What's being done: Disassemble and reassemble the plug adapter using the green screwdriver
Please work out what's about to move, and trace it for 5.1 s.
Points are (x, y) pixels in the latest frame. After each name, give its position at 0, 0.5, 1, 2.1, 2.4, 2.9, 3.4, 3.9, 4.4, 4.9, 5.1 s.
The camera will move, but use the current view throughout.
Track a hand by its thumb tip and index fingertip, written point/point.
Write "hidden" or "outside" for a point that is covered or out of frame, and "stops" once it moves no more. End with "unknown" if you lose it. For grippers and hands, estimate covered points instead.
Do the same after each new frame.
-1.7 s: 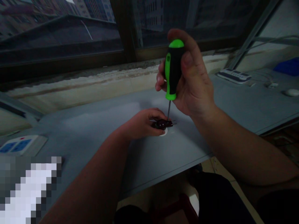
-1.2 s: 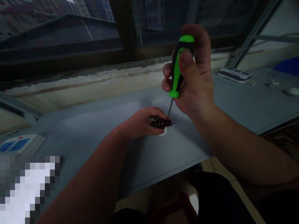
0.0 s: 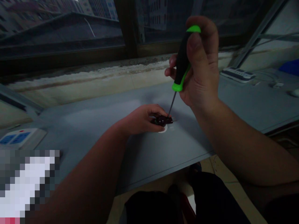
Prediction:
green and black screwdriver: (182, 70) (183, 72) (178, 70) (180, 71) (174, 72) (184, 72) (186, 71) (185, 71) (190, 71) (189, 71) (192, 70)
right hand: (187, 35)/(189, 25) (203, 26)/(192, 25) (191, 30)/(181, 20) (190, 34)/(193, 24) (196, 40)/(182, 17) (203, 39)/(201, 25) (202, 36)/(193, 28) (203, 30)/(202, 25) (220, 16)/(219, 26) (218, 1)/(211, 28) (211, 7)/(206, 19)

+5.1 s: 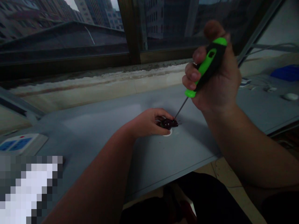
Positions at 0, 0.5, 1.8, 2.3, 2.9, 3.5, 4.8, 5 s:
green and black screwdriver: (201, 75) (213, 71) (203, 76) (204, 77) (201, 85) (197, 89) (184, 91) (188, 90)
white round lamp socket: (168, 133) (166, 132) (166, 119) (169, 120) (170, 123) stops
dark plug housing half: (168, 123) (168, 121) (158, 116) (159, 122) stops
left hand: (171, 135)/(174, 122) (176, 127)/(175, 124) (166, 122)/(163, 116) (167, 129)/(164, 118) (171, 133)/(171, 122) stops
right hand: (222, 23)/(214, 32) (233, 34)/(232, 40) (230, 36)/(218, 55) (237, 31)/(220, 53) (252, 13)/(212, 58) (227, 30)/(209, 63) (209, 61)/(189, 64) (214, 46)/(190, 63)

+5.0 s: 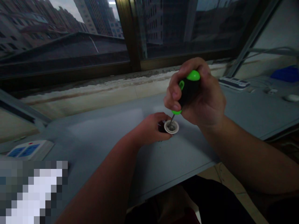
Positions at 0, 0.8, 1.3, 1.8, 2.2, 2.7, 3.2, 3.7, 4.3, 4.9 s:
green and black screwdriver: (183, 100) (186, 96) (185, 96) (187, 96) (188, 92) (180, 92) (175, 93) (178, 93) (189, 93) (196, 90)
right hand: (203, 64)/(185, 75) (220, 54)/(198, 72) (225, 52)/(196, 74) (237, 47)/(198, 73) (225, 46)/(198, 65) (199, 55)/(183, 62) (187, 67)/(182, 61) (200, 61)/(179, 63) (217, 55)/(193, 68) (230, 46)/(196, 65)

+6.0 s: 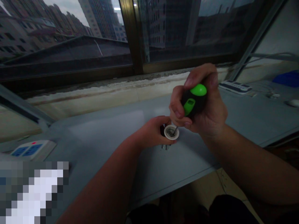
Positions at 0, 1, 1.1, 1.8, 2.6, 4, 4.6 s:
green and black screwdriver: (190, 106) (187, 107) (184, 106) (193, 100) (197, 104) (192, 104) (241, 80)
right hand: (214, 64)/(193, 86) (206, 90)/(197, 84) (208, 72)/(186, 80) (218, 66)/(203, 79) (237, 63)/(198, 83) (236, 74)/(188, 86) unknown

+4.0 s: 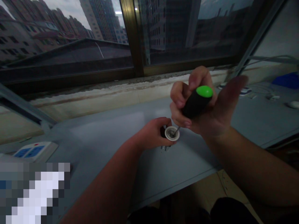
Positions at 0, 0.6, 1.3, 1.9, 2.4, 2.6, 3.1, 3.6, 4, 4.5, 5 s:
green and black screwdriver: (192, 108) (238, 85) (182, 107) (178, 110) (176, 112) (177, 112) (176, 112) (177, 112) (176, 111) (176, 106) (176, 106)
white round lamp socket: (172, 133) (172, 133) (159, 114) (158, 111) (144, 120) (145, 121) (147, 122) (150, 122) stops
dark plug housing half: (163, 131) (163, 131) (164, 122) (165, 120) (166, 119) (167, 118) (166, 118) (167, 117) (168, 115) (162, 113) (162, 114)
small green switch: hidden hidden hidden hidden hidden hidden hidden hidden (165, 112) (162, 107) (162, 107)
left hand: (177, 143)/(173, 134) (176, 142)/(170, 134) (170, 124)/(161, 117) (168, 121)/(161, 108) (149, 126)/(147, 118) (151, 128)/(147, 119) (163, 123)/(162, 120) (157, 123)/(158, 124) (156, 122)/(157, 117) (166, 114)/(161, 109) (166, 115)/(162, 109)
right hand: (233, 80)/(188, 90) (289, 33)/(249, 69) (173, 122)/(168, 113) (171, 124)/(165, 112) (171, 123)/(165, 115) (172, 121)/(165, 115) (170, 122)/(161, 115) (172, 121)/(163, 116) (171, 119)/(162, 114) (166, 118)/(164, 109) (164, 118)/(167, 110)

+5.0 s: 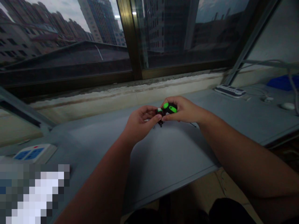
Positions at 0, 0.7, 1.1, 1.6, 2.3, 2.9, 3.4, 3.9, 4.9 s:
dark plug housing half: (160, 116) (158, 114) (157, 119) (151, 113) (156, 114) (159, 122) (159, 122) (170, 127) (169, 126)
second dark plug housing half: hidden (164, 115) (168, 118) (174, 119) (172, 117) (172, 117) (172, 118) hidden hidden
small green switch: (159, 110) (159, 110) (160, 114) (162, 119) (162, 119) hidden hidden hidden hidden
left hand: (163, 118)/(159, 111) (162, 118)/(157, 112) (162, 124)/(161, 116) (157, 115)/(157, 111) (161, 118)/(154, 116) (164, 128)/(159, 126) (164, 126)/(158, 127) (170, 133)/(174, 134) (172, 134)/(172, 138)
right hand: (161, 120)/(164, 112) (162, 120)/(165, 112) (168, 121)/(163, 115) (173, 118)/(169, 116) (170, 118)/(168, 114) stops

